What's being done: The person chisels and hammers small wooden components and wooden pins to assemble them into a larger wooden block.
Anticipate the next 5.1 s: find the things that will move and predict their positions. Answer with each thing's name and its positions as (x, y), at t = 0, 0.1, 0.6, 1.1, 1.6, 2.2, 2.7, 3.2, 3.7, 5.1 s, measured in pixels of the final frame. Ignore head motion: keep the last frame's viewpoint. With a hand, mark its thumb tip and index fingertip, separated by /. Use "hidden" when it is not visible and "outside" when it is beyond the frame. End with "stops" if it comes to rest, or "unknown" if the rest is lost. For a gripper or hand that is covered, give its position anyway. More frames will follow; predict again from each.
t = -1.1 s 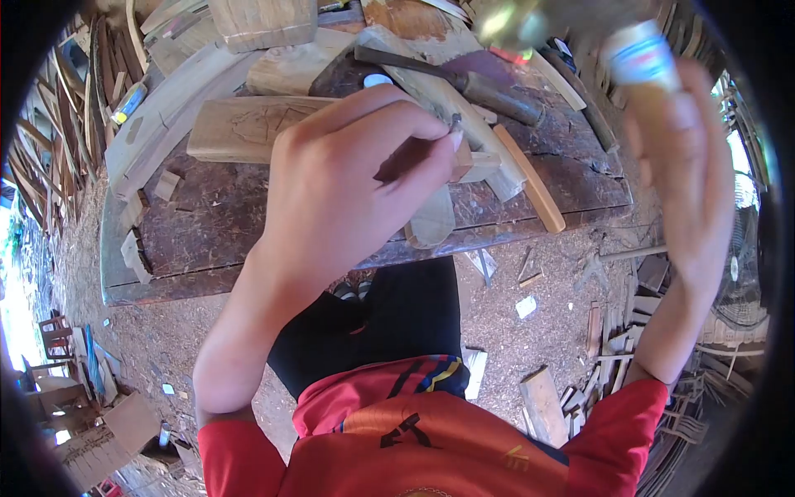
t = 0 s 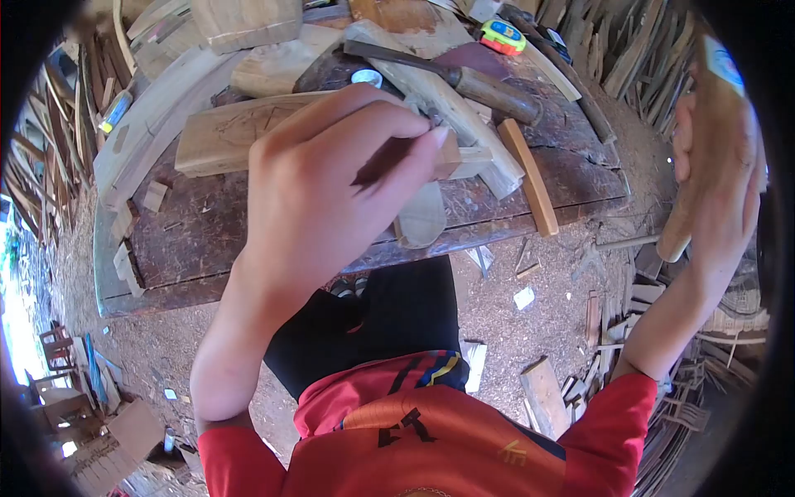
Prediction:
hammer with pale wooden handle: (713, 109) (674, 101) (598, 168) (588, 173) stops
joined wooden block assembly with tenon: (441, 159) (441, 157) (439, 158) (412, 151) (380, 172) (323, 189) (313, 178) (306, 253) (319, 326) (324, 391)
orange-brown square wooden stick: (528, 176) (528, 176) (528, 176) (540, 153) hidden hidden hidden (526, 156) stops
thin metal pin punch: (436, 122) (438, 121) (429, 122) (417, 130) (423, 154) (437, 215) hidden hidden hidden (384, 428)
left hand: (419, 140)/(407, 137) (420, 139)/(405, 135) (421, 146)/(409, 134) (404, 175)/(405, 132) (388, 181)/(406, 86) (340, 303)/(361, 143) (323, 170)/(346, 132) (331, 211)/(365, 263) (350, 374)/(363, 370) (361, 453)/(375, 410)
right hand: (722, 111)/(683, 85) (683, 118)/(660, 100) (578, 139)/(595, 132) (553, 170)/(567, 154) (433, 161)/(450, 140) (416, 245)/(433, 191) (403, 182)/(392, 156) (391, 265)/(398, 246) (401, 353)/(431, 365) (390, 426)/(412, 398)

